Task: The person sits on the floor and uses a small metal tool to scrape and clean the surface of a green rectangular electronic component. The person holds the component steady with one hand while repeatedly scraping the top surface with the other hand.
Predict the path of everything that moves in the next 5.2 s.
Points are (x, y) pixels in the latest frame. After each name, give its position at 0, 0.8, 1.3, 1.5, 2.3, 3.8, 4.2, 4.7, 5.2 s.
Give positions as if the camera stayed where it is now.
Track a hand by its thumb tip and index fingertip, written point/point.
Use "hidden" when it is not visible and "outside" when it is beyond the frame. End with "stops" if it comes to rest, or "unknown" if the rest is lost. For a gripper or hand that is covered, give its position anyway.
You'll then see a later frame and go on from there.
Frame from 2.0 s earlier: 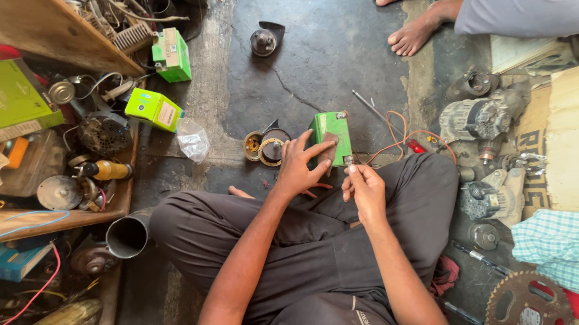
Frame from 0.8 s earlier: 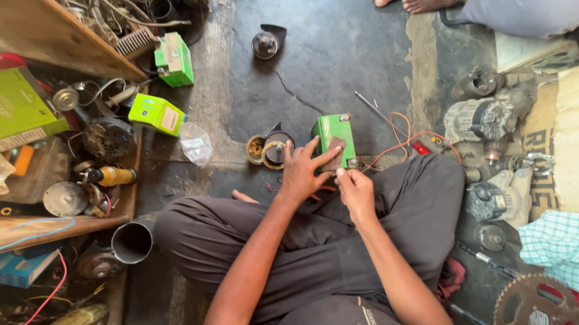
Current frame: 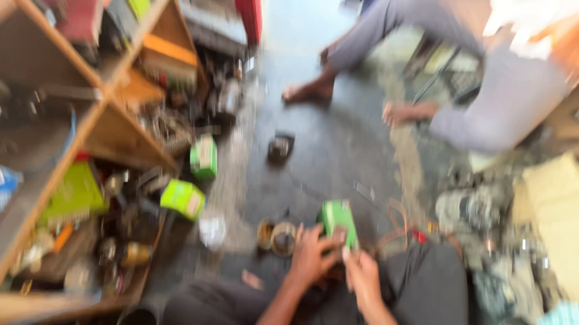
brown sandpaper strip: (337, 240) (339, 229) (339, 232) (338, 231) (340, 232) (340, 234) (339, 232) (340, 235) (340, 227)
small flat metal contact piece: (346, 249) (343, 240) (345, 246) (345, 241) (345, 242) (345, 247) (342, 239) (344, 248) (345, 237)

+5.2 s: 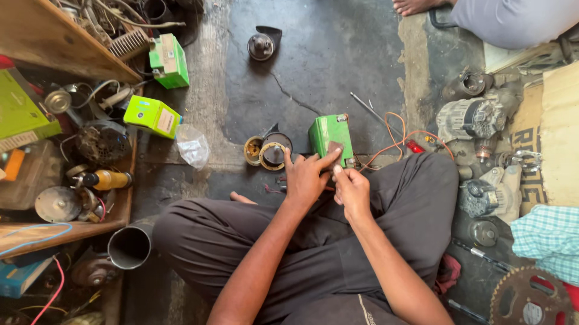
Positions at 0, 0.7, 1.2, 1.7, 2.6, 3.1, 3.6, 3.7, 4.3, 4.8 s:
small flat metal contact piece: (337, 165) (339, 172) (337, 166) (337, 174) (338, 172) (337, 164) (337, 172) (337, 165) (338, 166) (341, 177)

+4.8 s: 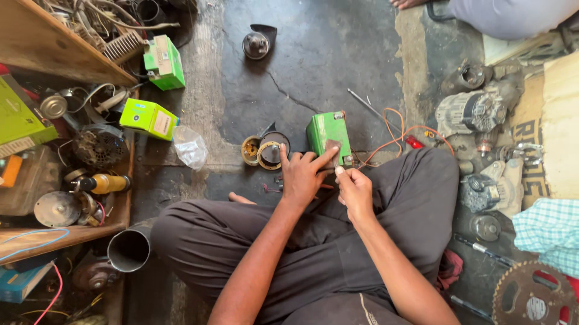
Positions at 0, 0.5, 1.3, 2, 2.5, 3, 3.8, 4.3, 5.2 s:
small flat metal contact piece: (337, 166) (336, 154) (337, 165) (336, 155) (338, 160) (338, 163) (335, 154) (339, 182) (394, 235)
right hand: (337, 162)/(339, 176) (339, 164)/(339, 176) (339, 164)/(341, 177) (340, 163)/(340, 176) (339, 161)/(340, 174) (338, 162)/(341, 174) (339, 162)/(340, 175) (340, 184)/(341, 192) (387, 230)/(398, 237)

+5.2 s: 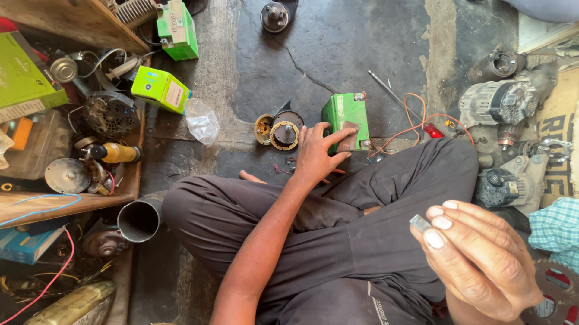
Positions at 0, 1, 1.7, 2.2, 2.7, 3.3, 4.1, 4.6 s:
bent silver metal strip: hidden (307, 158) (327, 169) (345, 179) (416, 189) (411, 200) (371, 150) (353, 145)
left hand: (347, 157)/(352, 130) (250, 99)/(246, 88) (298, 114)/(296, 103) (317, 125)/(314, 106) (358, 150)/(360, 125) (360, 155)/(362, 124) (346, 150)/(349, 128) (345, 146)/(353, 118)
right hand: (411, 218)/(427, 226) (381, 122)/(385, 111) (312, 153)/(312, 155) (352, 171)/(340, 172) (428, 181)/(410, 184) (424, 196)/(406, 193) (372, 159)/(373, 147) (354, 151)/(355, 137)

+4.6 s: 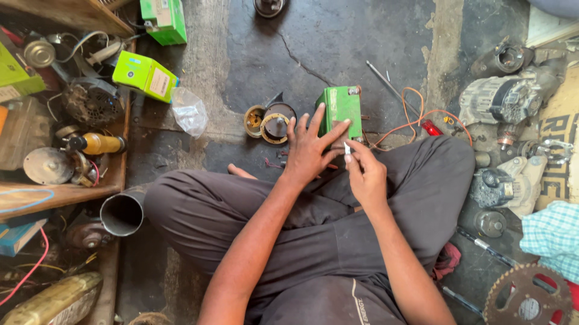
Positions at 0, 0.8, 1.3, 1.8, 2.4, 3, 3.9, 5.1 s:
bent silver metal strip: (347, 152) (344, 136) (346, 147) stops

